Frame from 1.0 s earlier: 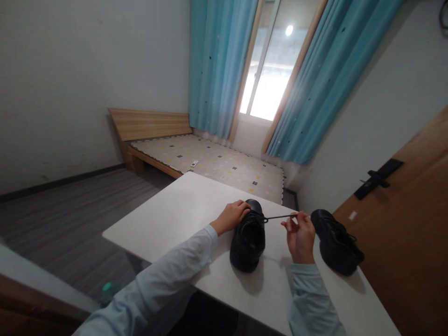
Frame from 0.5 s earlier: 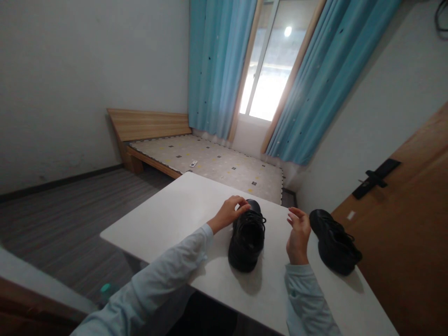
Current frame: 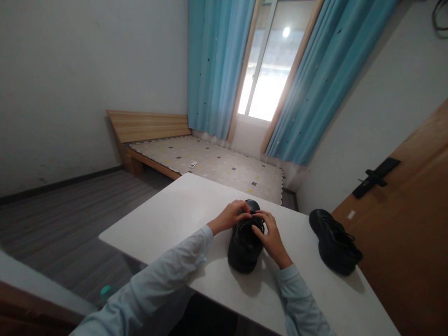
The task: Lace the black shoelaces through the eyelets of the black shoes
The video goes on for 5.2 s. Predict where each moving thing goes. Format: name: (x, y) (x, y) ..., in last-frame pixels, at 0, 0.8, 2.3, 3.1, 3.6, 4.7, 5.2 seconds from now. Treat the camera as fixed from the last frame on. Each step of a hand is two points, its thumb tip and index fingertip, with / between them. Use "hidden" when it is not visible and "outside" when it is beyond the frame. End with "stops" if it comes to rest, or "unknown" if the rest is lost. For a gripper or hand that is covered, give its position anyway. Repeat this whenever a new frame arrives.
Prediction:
black shoelace: (252, 216) (241, 203) (252, 218) stops
left hand: (252, 215)/(248, 215) (230, 190)/(228, 190) (250, 221)/(250, 217) stops
right hand: (254, 225)/(254, 217) (255, 226)/(257, 218) (255, 225)/(253, 220) (255, 223)/(253, 222) (255, 222)/(252, 221) (257, 221)/(255, 220) (259, 218)/(258, 218)

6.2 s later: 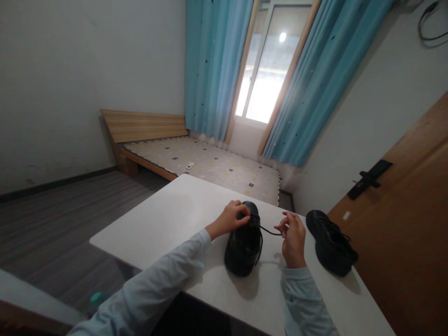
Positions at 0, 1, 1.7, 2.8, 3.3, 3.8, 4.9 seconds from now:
black shoelace: (265, 230) (255, 224) (256, 225) (260, 216) (261, 210) (264, 210) (251, 219)
left hand: (249, 218)/(249, 217) (250, 218)/(245, 220) (246, 230)/(253, 217) (247, 229)/(254, 215) (247, 228)/(255, 216) (248, 228)/(255, 215) (250, 220)/(246, 218)
right hand: (289, 213)/(284, 214) (256, 221)/(256, 224) (255, 217)/(256, 221) (267, 217)/(269, 199) (265, 213)/(268, 203) (279, 209)/(281, 203) (257, 218)/(255, 207)

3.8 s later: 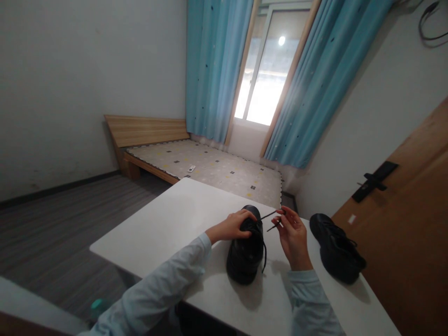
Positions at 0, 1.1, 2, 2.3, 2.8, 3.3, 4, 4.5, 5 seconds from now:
black shoelace: (266, 217) (253, 225) (253, 223) (252, 223) (251, 218) (249, 222) (250, 219) (247, 215) (251, 221)
left hand: (249, 235)/(257, 222) (252, 227)/(248, 224) (253, 219)/(251, 221) (257, 227)/(253, 221) (255, 220)/(254, 214) (246, 231)/(248, 221) (244, 208)/(239, 205) (243, 201)/(237, 197) (245, 208)/(243, 212)
right hand: (281, 215)/(283, 209) (258, 225)/(257, 213) (258, 224)/(252, 217) (258, 226)/(253, 219) (259, 226)/(253, 220) (261, 224)/(252, 221) (263, 224)/(262, 227) stops

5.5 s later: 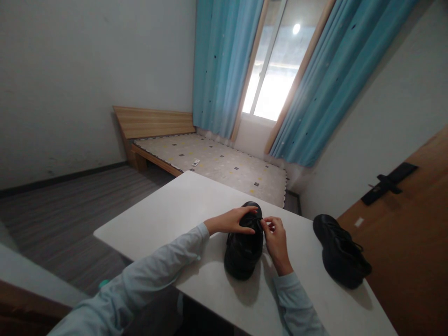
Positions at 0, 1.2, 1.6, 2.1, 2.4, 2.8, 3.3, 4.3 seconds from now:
black shoelace: (260, 222) (264, 222) (264, 223) (266, 225) (267, 222) (269, 222) (270, 226) (255, 218)
left hand: (254, 235)/(260, 211) (254, 233)/(260, 212) (254, 232)/(260, 212) (254, 232)/(259, 212) (253, 232)/(258, 212) (253, 232)/(258, 212) (252, 225)/(257, 212) (250, 216)/(247, 216)
right hand: (263, 220)/(263, 222) (266, 218)/(271, 216) (268, 222)/(267, 218) (268, 223)/(270, 227) (280, 221)/(282, 227) (287, 223)/(289, 227) (293, 225)/(297, 210) (253, 231)/(259, 216)

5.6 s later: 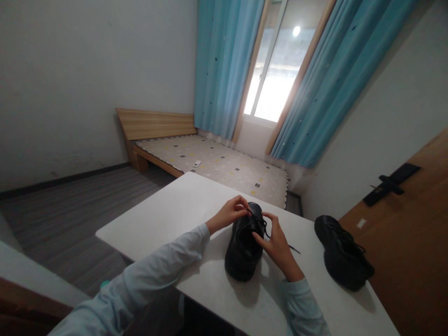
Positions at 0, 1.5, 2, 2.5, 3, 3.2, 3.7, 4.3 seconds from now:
black shoelace: (254, 216) (248, 212) (247, 209) (246, 208) (246, 207) (246, 207) (249, 206) (267, 231)
left hand: (251, 213)/(247, 209) (239, 207)/(238, 202) (240, 201)/(236, 197) (240, 200)/(237, 198) (239, 199)/(237, 196) (239, 199)/(238, 195) (242, 201)/(241, 198) (243, 233)/(246, 229)
right hand: (255, 231)/(262, 216) (255, 233)/(261, 215) (255, 234)/(264, 215) (255, 233)/(263, 216) (255, 233)/(261, 216) (255, 233)/(260, 216) (255, 233)/(261, 215) (266, 223)/(266, 225)

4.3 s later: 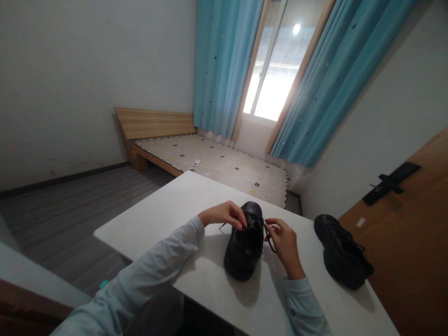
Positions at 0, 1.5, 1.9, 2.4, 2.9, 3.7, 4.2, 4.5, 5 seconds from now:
black shoelace: (266, 229) (264, 222) (263, 218) (263, 218) (265, 222) (266, 215) (266, 220) (267, 221) (271, 218)
left hand: (242, 231)/(244, 227) (249, 224)/(253, 211) (249, 216)/(252, 210) (248, 205)/(252, 211) stops
right hand: (266, 221)/(265, 223) (264, 215)/(264, 218) (264, 220)/(266, 213) (269, 217)/(266, 215) (266, 219)/(266, 223) (276, 215)/(278, 217) (267, 220)/(268, 222) (271, 219)/(273, 223) (290, 214)/(291, 216)

